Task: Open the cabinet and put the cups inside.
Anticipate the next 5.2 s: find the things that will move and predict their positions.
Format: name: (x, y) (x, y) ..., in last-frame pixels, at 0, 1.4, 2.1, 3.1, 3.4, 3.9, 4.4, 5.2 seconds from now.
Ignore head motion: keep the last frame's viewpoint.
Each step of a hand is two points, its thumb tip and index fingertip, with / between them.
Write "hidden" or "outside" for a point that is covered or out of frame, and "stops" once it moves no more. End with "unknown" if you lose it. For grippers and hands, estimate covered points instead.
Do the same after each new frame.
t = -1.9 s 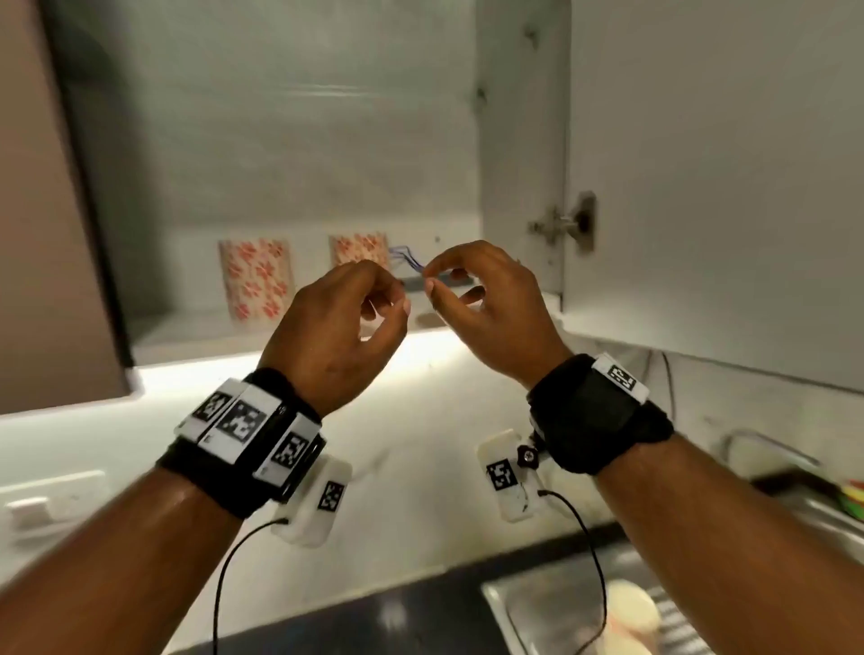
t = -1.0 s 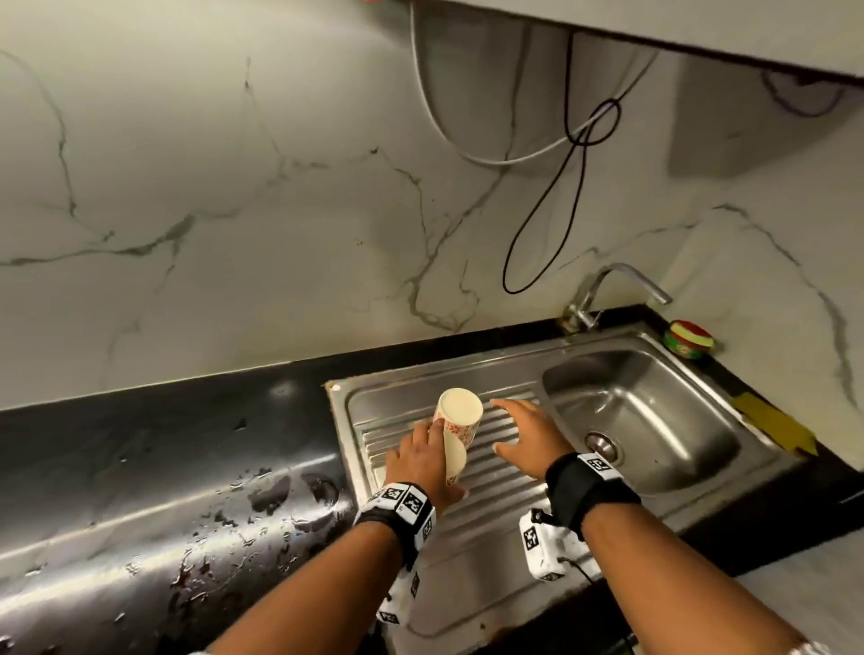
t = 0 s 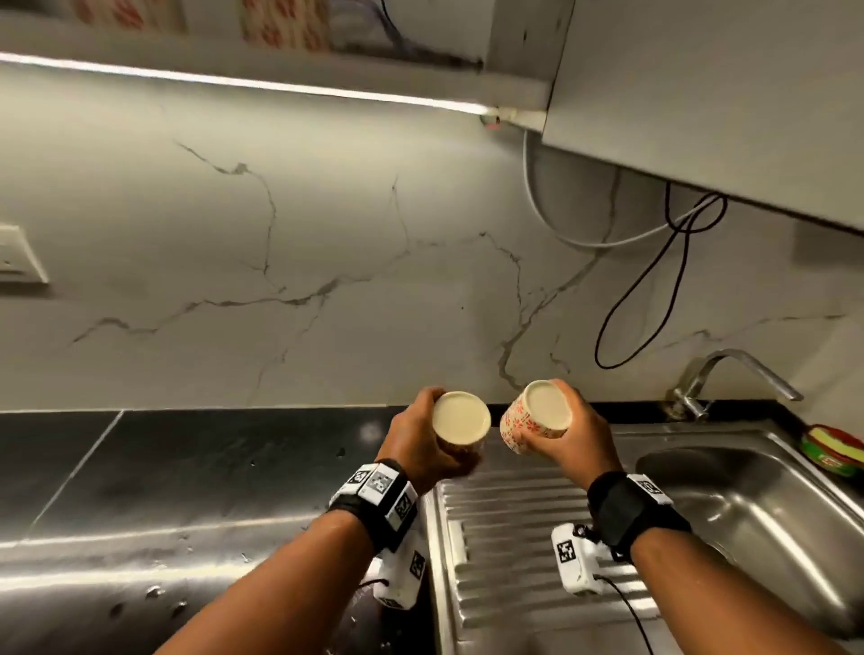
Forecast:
cup with red flower pattern: (460, 424) outside outside outside outside hidden hidden hidden
cup with red flower pattern: (535, 416) outside outside outside outside hidden hidden hidden
brown cabinet door with white inside: (715, 95) (715, 95) (715, 95) outside hidden hidden outside outside
left hand: (479, 460)/(451, 402) outside outside unknown
right hand: (523, 441)/(544, 394) outside outside outside unknown

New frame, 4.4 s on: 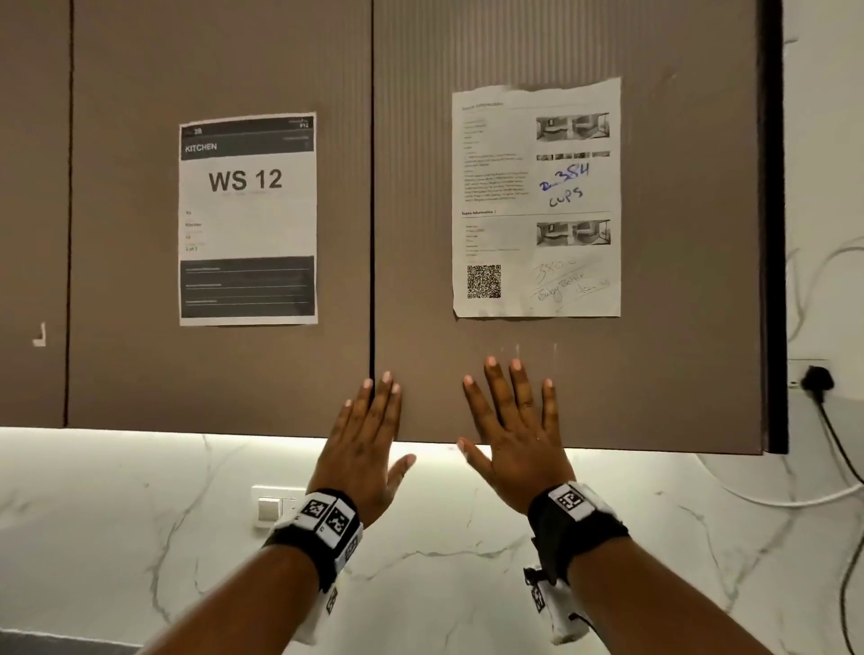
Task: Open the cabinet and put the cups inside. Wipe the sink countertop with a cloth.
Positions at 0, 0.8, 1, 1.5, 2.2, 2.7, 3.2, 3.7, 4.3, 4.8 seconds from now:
brown cabinet door with white inside: (574, 209) (516, 357) stops
left hand: (412, 457)/(390, 391) (405, 544)/(392, 460) outside/(465, 632) outside outside outside outside outside outside outside
right hand: (465, 440)/(477, 379) (488, 520)/(489, 446) outside/(560, 648) outside unknown

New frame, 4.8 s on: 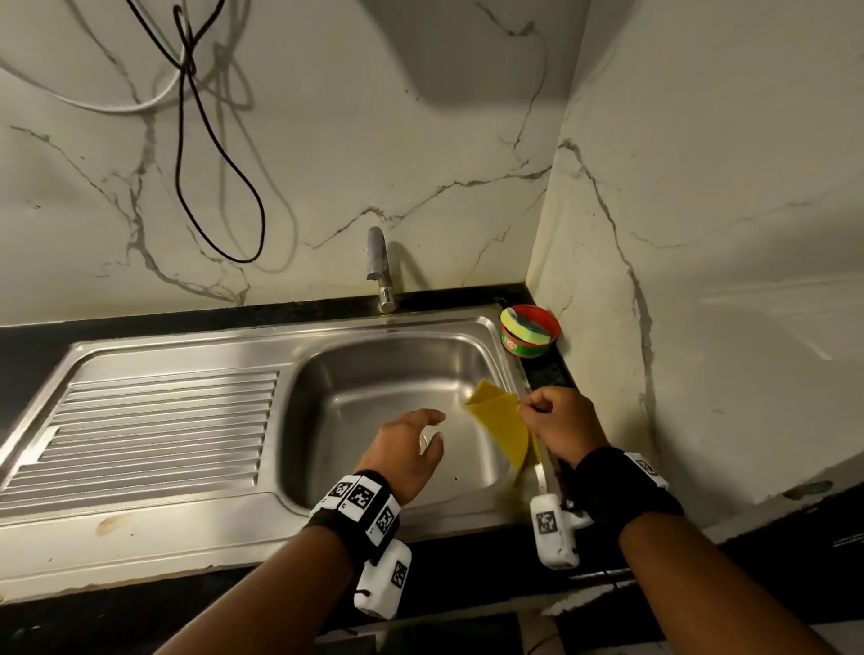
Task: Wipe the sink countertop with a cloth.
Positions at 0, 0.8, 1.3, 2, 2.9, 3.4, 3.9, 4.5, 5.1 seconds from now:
yellow cloth: (502, 420) (196, 450) (104, 417) (148, 378) (29, 475) outside (2, 540) (29, 578) outside
left hand: (441, 435)/(445, 415) (154, 439)/(163, 448) (66, 393)/(71, 387) (129, 405)/(134, 378) outside/(1, 508) outside outside outside outside
right hand: (522, 410)/(527, 419) (252, 405)/(236, 383) (157, 393)/(146, 386) (139, 403)/(167, 373) (24, 506)/(30, 479) outside (7, 557)/outside outside outside

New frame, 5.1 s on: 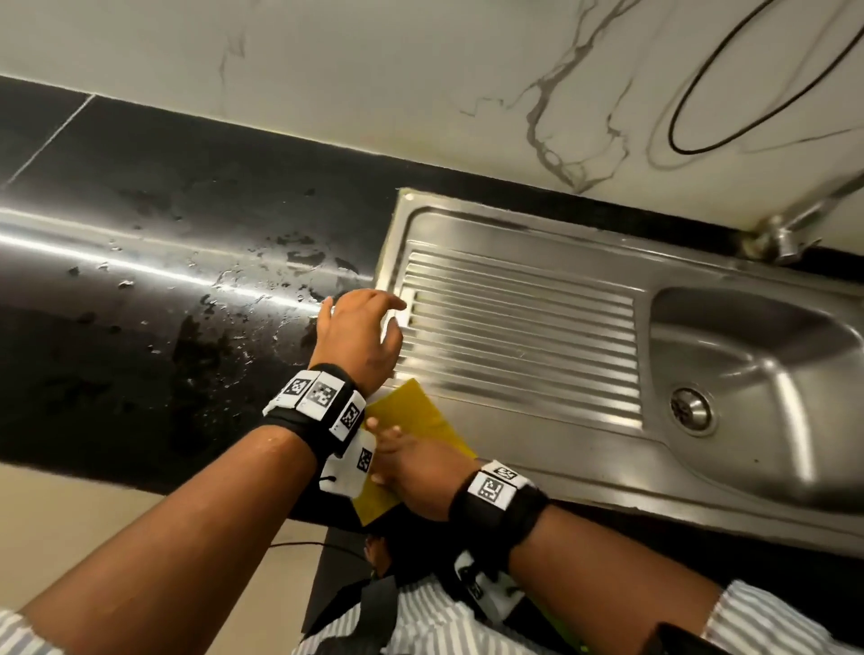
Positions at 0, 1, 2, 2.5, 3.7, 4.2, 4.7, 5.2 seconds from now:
yellow cloth: (405, 443) (466, 360) (522, 373) (441, 309) (550, 286) (531, 244) (543, 262) (684, 271)
left hand: (395, 321)/(406, 308) (451, 327)/(456, 317) (427, 285)/(435, 268) (400, 306)/(407, 292) (402, 301)/(416, 280) (417, 321)/(438, 304) (476, 324)/(492, 314) (634, 335)/(642, 324)
right hand: (392, 474)/(365, 453) (438, 384)/(420, 356) (526, 409)/(500, 378) (422, 338)/(403, 301) (507, 307)/(518, 267) (524, 269)/(518, 240) (552, 292)/(512, 263) (714, 291)/(680, 267)

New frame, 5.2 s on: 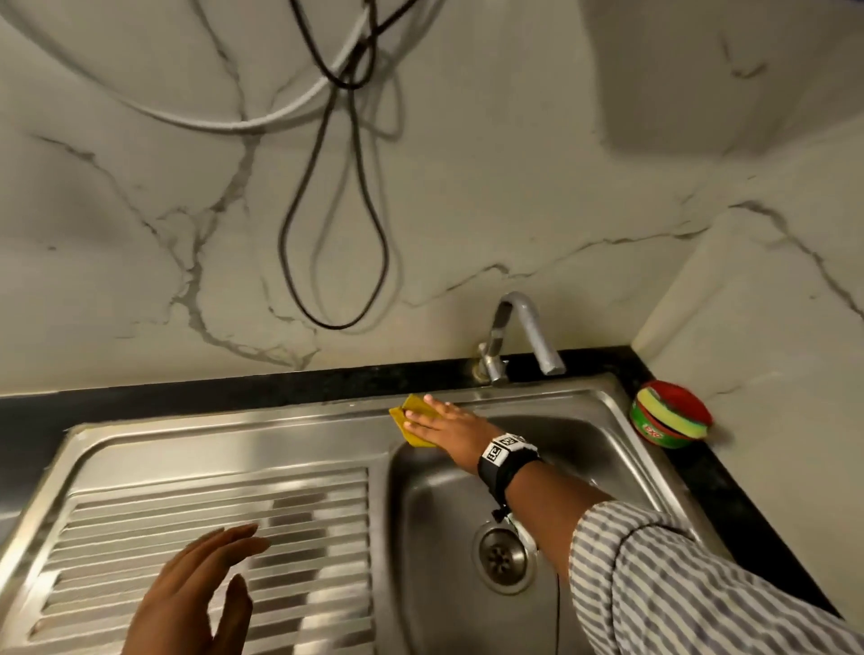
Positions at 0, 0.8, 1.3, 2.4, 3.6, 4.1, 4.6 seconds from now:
yellow cloth: (417, 420) (566, 389) (565, 404) outside outside (776, 646) (844, 610)
left hand: (249, 591)/(281, 557) (471, 518)/(476, 493) (465, 533)/(478, 505) (471, 564)/(490, 547) (699, 644)/(655, 612) (743, 619)/(748, 594) (758, 576)/(792, 579)
right hand: (451, 431)/(412, 417) (555, 410)/(561, 379) (578, 433)/(563, 397) outside (740, 654)/(700, 641) outside outside

